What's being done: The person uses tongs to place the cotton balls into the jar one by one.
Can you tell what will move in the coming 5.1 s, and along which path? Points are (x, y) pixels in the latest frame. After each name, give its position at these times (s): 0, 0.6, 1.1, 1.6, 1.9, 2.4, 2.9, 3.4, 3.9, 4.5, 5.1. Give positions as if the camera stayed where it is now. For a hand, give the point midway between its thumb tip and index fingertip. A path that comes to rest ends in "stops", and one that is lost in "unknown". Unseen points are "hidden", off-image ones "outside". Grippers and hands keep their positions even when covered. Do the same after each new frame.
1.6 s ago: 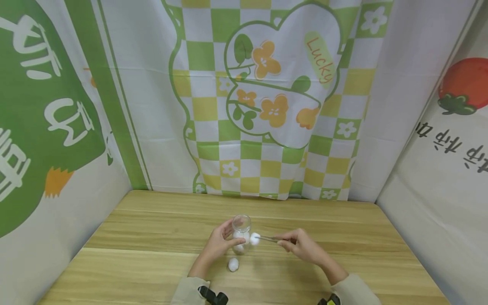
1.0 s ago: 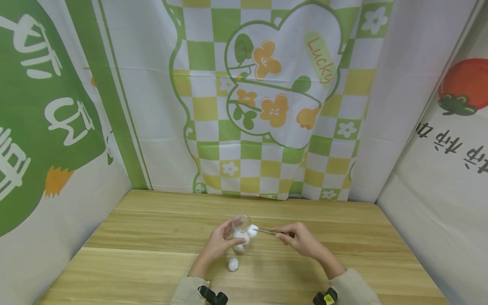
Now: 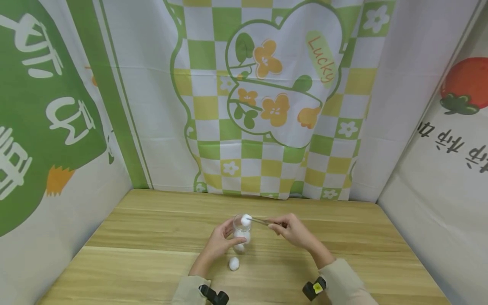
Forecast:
metal tongs: (267, 222) (264, 223) (264, 224) (267, 224) (270, 226) (272, 231) (271, 237) (268, 248) (262, 256) (255, 260) (252, 261)
white cotton ball: (246, 220) (243, 223) (246, 236) hidden hidden hidden hidden hidden hidden hidden hidden
right hand: (260, 222) (256, 223) (256, 225) (259, 224) (261, 225) (264, 230) (263, 236) (260, 246) (255, 254) (249, 258) (245, 259)

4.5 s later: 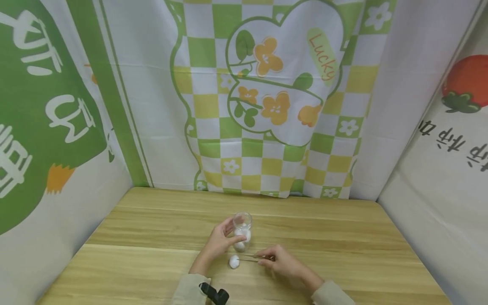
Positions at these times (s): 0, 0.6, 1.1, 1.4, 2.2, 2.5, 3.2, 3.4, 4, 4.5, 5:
metal tongs: (255, 258) (252, 259) (250, 260) (250, 261) (252, 258) (256, 257) (263, 253) (266, 250) (271, 244) (274, 239) (274, 236)
white cotton ball: (234, 262) (234, 262) (234, 262) (234, 263) (235, 261) (239, 259) (244, 254) (247, 251) (251, 243) (253, 238) (253, 234)
right hand: (249, 256) (245, 257) (245, 258) (245, 259) (246, 257) (250, 256) (256, 252) (259, 250) (264, 244) (266, 239) (266, 236)

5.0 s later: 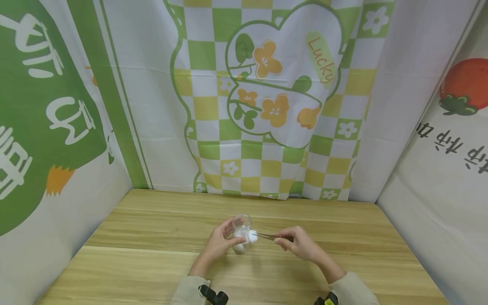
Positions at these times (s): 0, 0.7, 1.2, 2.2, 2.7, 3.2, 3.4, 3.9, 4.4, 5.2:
metal tongs: (274, 237) (272, 230) (270, 227) (263, 222) (262, 223) (266, 226) (269, 227) (270, 227) (274, 229) (275, 232)
white cotton ball: (252, 236) (250, 229) (248, 225) (244, 220) (245, 222) (245, 224) hidden hidden hidden hidden
right hand: (265, 237) (264, 230) (262, 227) (255, 223) (256, 223) (258, 226) (261, 227) (263, 228) (266, 229) (267, 230)

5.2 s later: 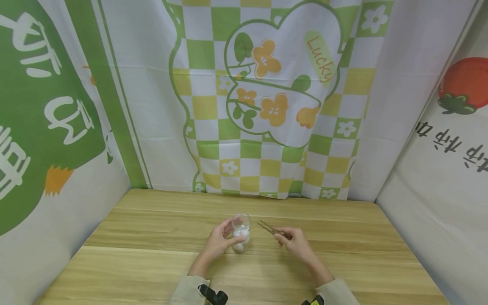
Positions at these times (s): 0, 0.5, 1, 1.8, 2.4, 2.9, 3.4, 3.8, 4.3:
metal tongs: (274, 231) (277, 233) (278, 234) (280, 237) (285, 243) (283, 247) (281, 250) (279, 251) (278, 252)
right hand: (267, 230) (268, 232) (270, 235) (273, 238) (272, 239) (272, 242) (271, 244) (269, 246) (269, 247)

